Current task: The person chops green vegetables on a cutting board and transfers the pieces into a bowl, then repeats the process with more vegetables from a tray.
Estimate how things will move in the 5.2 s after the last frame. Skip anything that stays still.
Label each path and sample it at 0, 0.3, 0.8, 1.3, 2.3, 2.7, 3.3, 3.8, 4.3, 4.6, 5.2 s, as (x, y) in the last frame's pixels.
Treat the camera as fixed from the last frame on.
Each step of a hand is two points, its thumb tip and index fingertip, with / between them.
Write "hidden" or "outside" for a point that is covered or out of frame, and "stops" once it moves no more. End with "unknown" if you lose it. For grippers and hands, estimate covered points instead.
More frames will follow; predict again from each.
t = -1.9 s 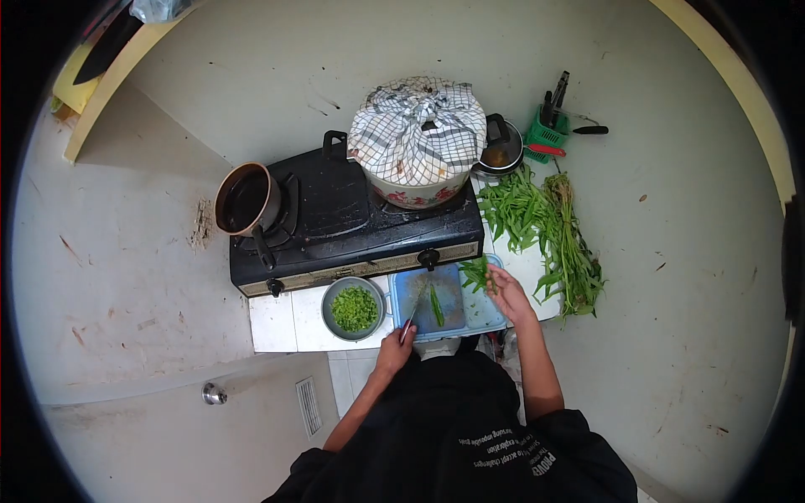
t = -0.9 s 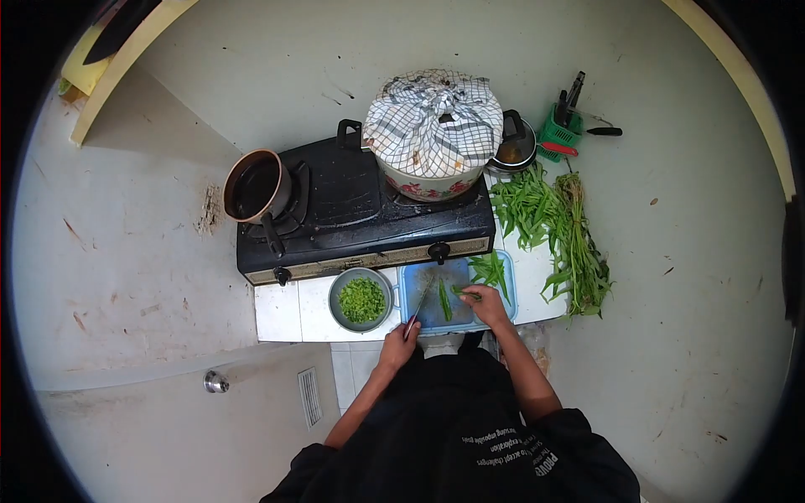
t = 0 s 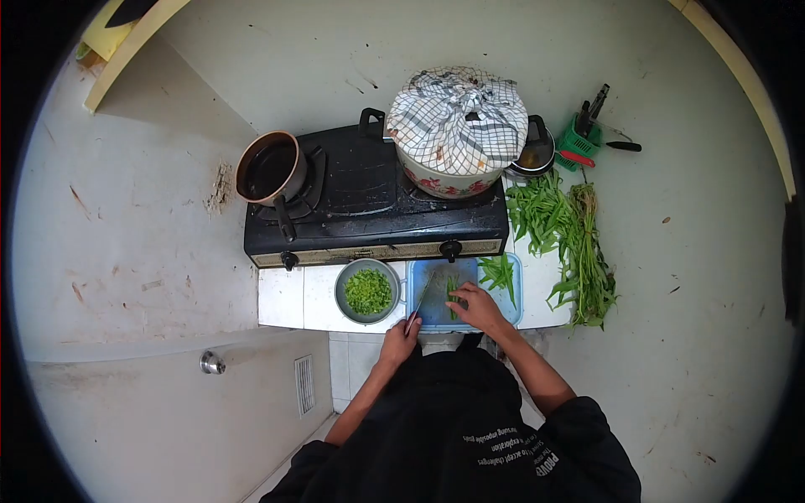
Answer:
kitchen knife with red handle: (418, 306) (418, 305) (420, 307) (419, 306) (428, 321) (433, 315) stops
left hand: (419, 321)/(411, 330) (419, 320)/(410, 331) (422, 320)/(413, 329) (421, 318)/(412, 327) (426, 332)/(414, 336) stops

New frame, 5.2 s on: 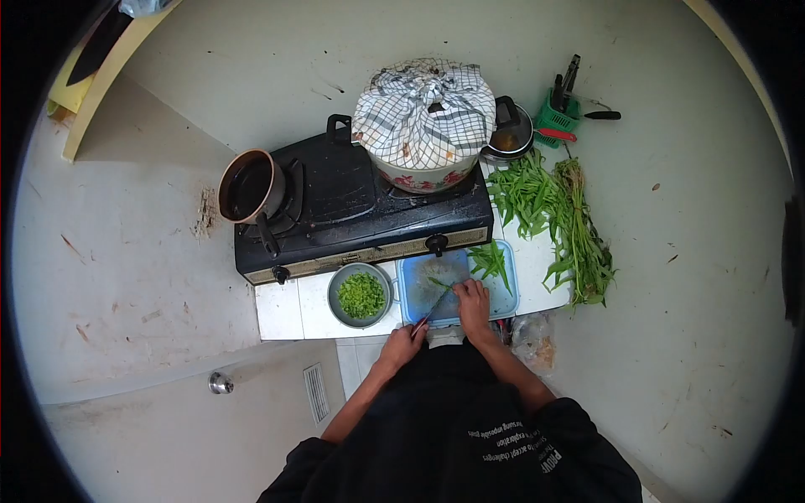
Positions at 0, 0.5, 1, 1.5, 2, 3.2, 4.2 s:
kitchen knife with red handle: (431, 311) (429, 313) (413, 297) (415, 299) (414, 296) (415, 295) (432, 301)
left hand: (425, 327)/(415, 335) (426, 326)/(417, 334) (413, 317)/(406, 325) (416, 315)/(409, 321) (414, 315)/(406, 321) (414, 317)/(406, 326) (430, 319)/(420, 326)
right hand: (462, 296)/(457, 288) (455, 299)/(453, 288) (459, 281)/(451, 275) (455, 284)/(447, 282) (452, 281)/(447, 277) (448, 286)/(441, 274) (454, 291)/(446, 284)

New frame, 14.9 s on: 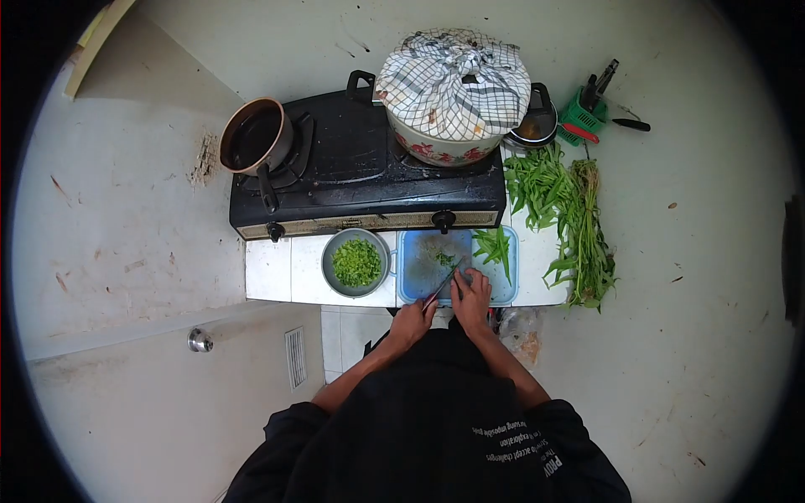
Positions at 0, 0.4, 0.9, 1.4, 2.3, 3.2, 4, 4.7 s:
kitchen knife with red handle: (444, 282) (443, 286) (441, 286) (443, 286) (440, 282) (435, 279) (423, 269) (423, 271)
small bunch of green leaves: (445, 260) (444, 259) (445, 258) (445, 258) (445, 258) (442, 256) (428, 248) (428, 248)
left hand: (435, 303)/(422, 309) (436, 304)/(425, 309) (439, 302)/(431, 305) (439, 304)/(428, 309) (437, 298)/(427, 304) (436, 295)/(425, 304) (421, 287)/(410, 297) (423, 288)/(410, 300)
right hand: (455, 285)/(457, 271) (454, 287)/(457, 273) (452, 291)/(459, 272) (456, 290)/(461, 274) (456, 288)/(460, 273) (465, 285)/(469, 272) (507, 256)/(510, 247) (506, 246)/(510, 238)

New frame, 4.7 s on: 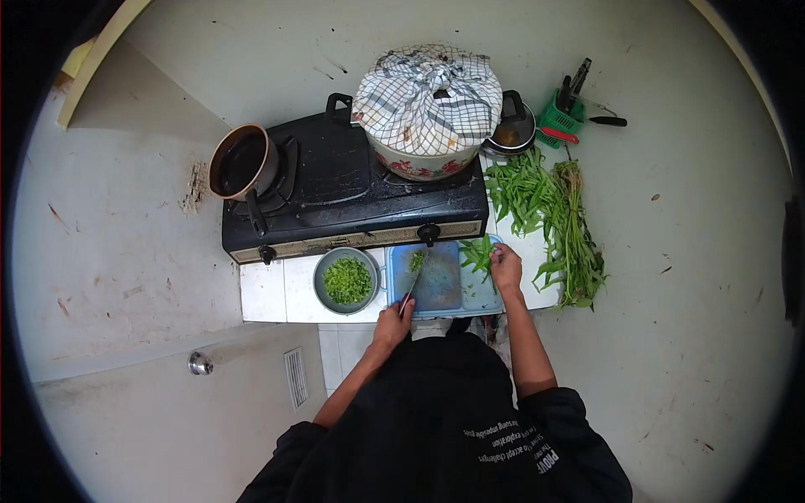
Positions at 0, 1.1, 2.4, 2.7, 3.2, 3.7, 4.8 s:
green leafy sprig: (489, 268) (441, 279) stops
right hand: (492, 254)/(496, 245) (446, 285)/(448, 279) (452, 280)/(455, 278) (452, 282)/(455, 280) (453, 289)/(458, 286) (455, 290)/(455, 281) (451, 284)/(451, 278)

